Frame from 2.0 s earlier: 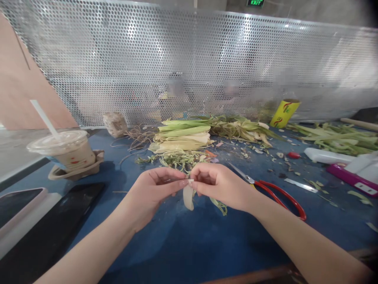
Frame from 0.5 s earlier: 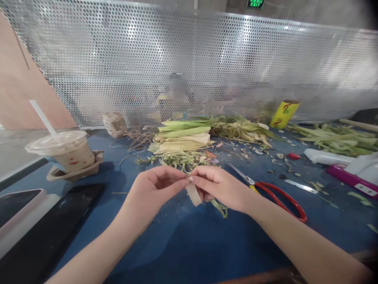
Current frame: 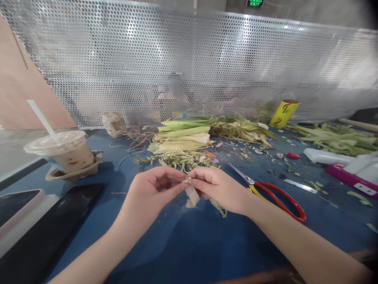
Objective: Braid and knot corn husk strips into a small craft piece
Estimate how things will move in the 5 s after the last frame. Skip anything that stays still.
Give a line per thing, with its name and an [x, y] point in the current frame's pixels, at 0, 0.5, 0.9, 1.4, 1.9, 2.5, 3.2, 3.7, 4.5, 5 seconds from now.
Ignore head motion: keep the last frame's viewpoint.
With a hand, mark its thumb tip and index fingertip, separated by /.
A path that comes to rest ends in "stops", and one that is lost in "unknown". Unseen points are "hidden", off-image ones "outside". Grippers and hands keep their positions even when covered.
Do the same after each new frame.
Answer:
pale corn husk strip: [191, 193] [192, 190] [192, 193] [192, 195] [192, 194] [193, 194] [190, 188] [185, 178] [174, 156] [179, 161]
red and yellow scissors: [266, 192] [266, 192] [266, 192] [266, 192] [266, 192] [266, 192] [266, 192] [258, 195] [245, 216] [233, 235]
left hand: [190, 184]/[186, 180] [190, 180]/[189, 177] [191, 184]/[187, 176] [189, 184]/[186, 175] [188, 183]/[186, 173] [185, 185]/[187, 173] [184, 183]/[188, 174] [177, 173]/[183, 166] [170, 161]/[171, 159] [173, 166]/[176, 166]
right hand: [189, 180]/[189, 191] [189, 179]/[192, 191] [190, 181]/[191, 189] [188, 180]/[193, 195] [189, 180]/[193, 191] [190, 182]/[195, 191] [188, 184]/[188, 186] [260, 195]/[260, 191] unknown

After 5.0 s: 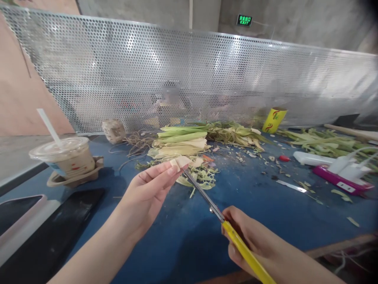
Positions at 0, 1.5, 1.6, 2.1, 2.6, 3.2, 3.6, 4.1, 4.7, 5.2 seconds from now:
pale corn husk strip: [181, 163] [193, 169] [192, 169] [188, 173] [188, 173] [189, 174] [188, 174] [190, 177] [189, 177] [186, 174]
red and yellow scissors: [230, 231] [224, 229] [224, 229] [244, 208] [245, 237] [240, 229] [243, 228] [241, 227] [242, 227] [237, 221]
left hand: [176, 167]/[179, 167] [191, 176]/[192, 176] [191, 176]/[192, 175] [190, 178]/[189, 175] [189, 177]/[190, 176] [189, 180]/[193, 178] [188, 180]/[188, 177] [190, 182]/[184, 170] [189, 179]/[181, 155] [182, 176]/[165, 140]
right hand: [211, 252]/[219, 238] [211, 239]/[225, 238] [211, 242]/[225, 239] [231, 207]/[243, 213] [233, 259]/[245, 254] [230, 248]/[241, 246] [232, 242]/[237, 223] [230, 240]/[233, 217] [230, 241]/[234, 216] [228, 235]/[232, 212]

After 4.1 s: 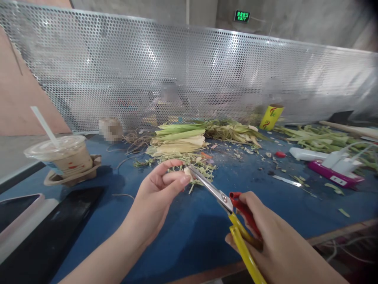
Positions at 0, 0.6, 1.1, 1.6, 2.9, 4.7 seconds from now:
pale corn husk strip: [188, 172] [187, 172] [184, 170] [182, 170] [174, 165] [162, 154]
red and yellow scissors: [237, 219] [238, 219] [234, 213] [228, 208] [214, 213] hidden
left hand: [188, 177]/[182, 166] [187, 174]/[179, 151] [181, 171]/[162, 137] [180, 171]/[163, 137] [177, 170]/[171, 166] [161, 154]/[160, 156]
right hand: [227, 232]/[231, 211] [227, 233]/[231, 210] [226, 228]/[229, 206] [222, 227]/[227, 213] [208, 227]/[214, 212] unknown

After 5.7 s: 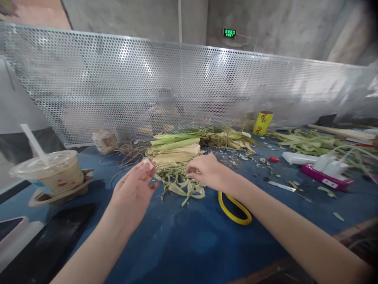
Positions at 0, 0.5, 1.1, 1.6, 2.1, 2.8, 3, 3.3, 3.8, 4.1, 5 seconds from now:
pale corn husk strip: [148, 163] [150, 164] [155, 166] [159, 165] [169, 171] [187, 185] [188, 181] [190, 175] [193, 166] [197, 161] [190, 175]
green braided corn husk piece: [189, 190] [197, 188] [198, 195] [202, 203] [194, 197] [194, 197] [194, 197] [194, 197] [194, 197] [196, 192] [182, 183]
left hand: [147, 164]/[149, 160] [149, 169]/[149, 164] [156, 167]/[154, 166] [164, 166]/[162, 168] [172, 173]/[169, 168] [185, 194]/[183, 167] [185, 203]/[194, 183] [180, 192]/[189, 182] [192, 206]/[181, 184] [185, 197]/[186, 202] [182, 185]/[173, 180]
right hand: [190, 176]/[188, 179] [203, 184]/[196, 179] [204, 194]/[205, 190] [202, 179]/[204, 182] unknown

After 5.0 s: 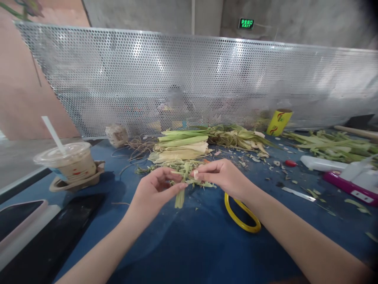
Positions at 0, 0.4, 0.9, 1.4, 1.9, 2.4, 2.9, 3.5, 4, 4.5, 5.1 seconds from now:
pale corn husk strip: [196, 174] [192, 178] [195, 181] [193, 187] [193, 172] hidden hidden hidden hidden hidden hidden
green braided corn husk piece: [185, 184] [179, 180] [183, 194] [183, 202] [184, 187] [180, 187] [179, 189] [188, 192] [185, 189] [184, 195] [179, 199]
left hand: [186, 184]/[178, 178] [180, 177]/[179, 175] [185, 195]/[185, 184] [190, 195]/[187, 175] [189, 191]/[182, 171] [180, 191]/[180, 172] [181, 190]/[182, 178] [189, 196]/[186, 171] [190, 190]/[173, 161] [186, 183]/[184, 177] [183, 181]/[180, 183]
right hand: [194, 178]/[189, 173] [191, 182]/[186, 178] [195, 184]/[189, 184] [193, 191]/[188, 192] [194, 178]/[189, 177] [196, 188]/[188, 188] [192, 186]/[194, 179] [192, 193]/[193, 173] [191, 190]/[189, 172] [189, 186]/[187, 181] [191, 188]/[185, 184]

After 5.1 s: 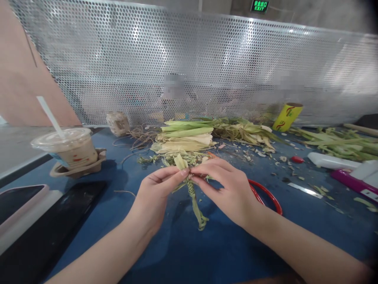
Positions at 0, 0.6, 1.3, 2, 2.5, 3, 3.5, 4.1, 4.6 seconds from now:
green braided corn husk piece: [191, 189] [190, 188] [193, 187] [196, 190] [194, 191] [193, 191] [194, 186] [195, 187] [201, 189]
left hand: [189, 171]/[185, 173] [184, 168]/[181, 179] [189, 172]/[182, 185] [196, 176]/[184, 184] [193, 173]/[180, 182] [192, 173]/[181, 180] [192, 172]/[182, 178] [191, 170]/[188, 172] [193, 172]/[191, 174]
right hand: [198, 178]/[191, 174] [200, 183]/[182, 173] [191, 176]/[189, 176] [195, 181]/[196, 179] [193, 183]/[191, 182] [193, 184]/[189, 183] [189, 186]/[187, 184] [192, 179]/[191, 184] [190, 180]/[192, 182]

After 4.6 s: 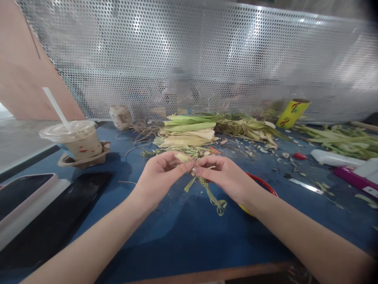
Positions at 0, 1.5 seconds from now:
green braided corn husk piece: [202, 180] [162, 144]
left hand: [194, 164]/[192, 165] [136, 135]/[149, 136]
right hand: [192, 171]/[193, 173] [173, 154]/[168, 165]

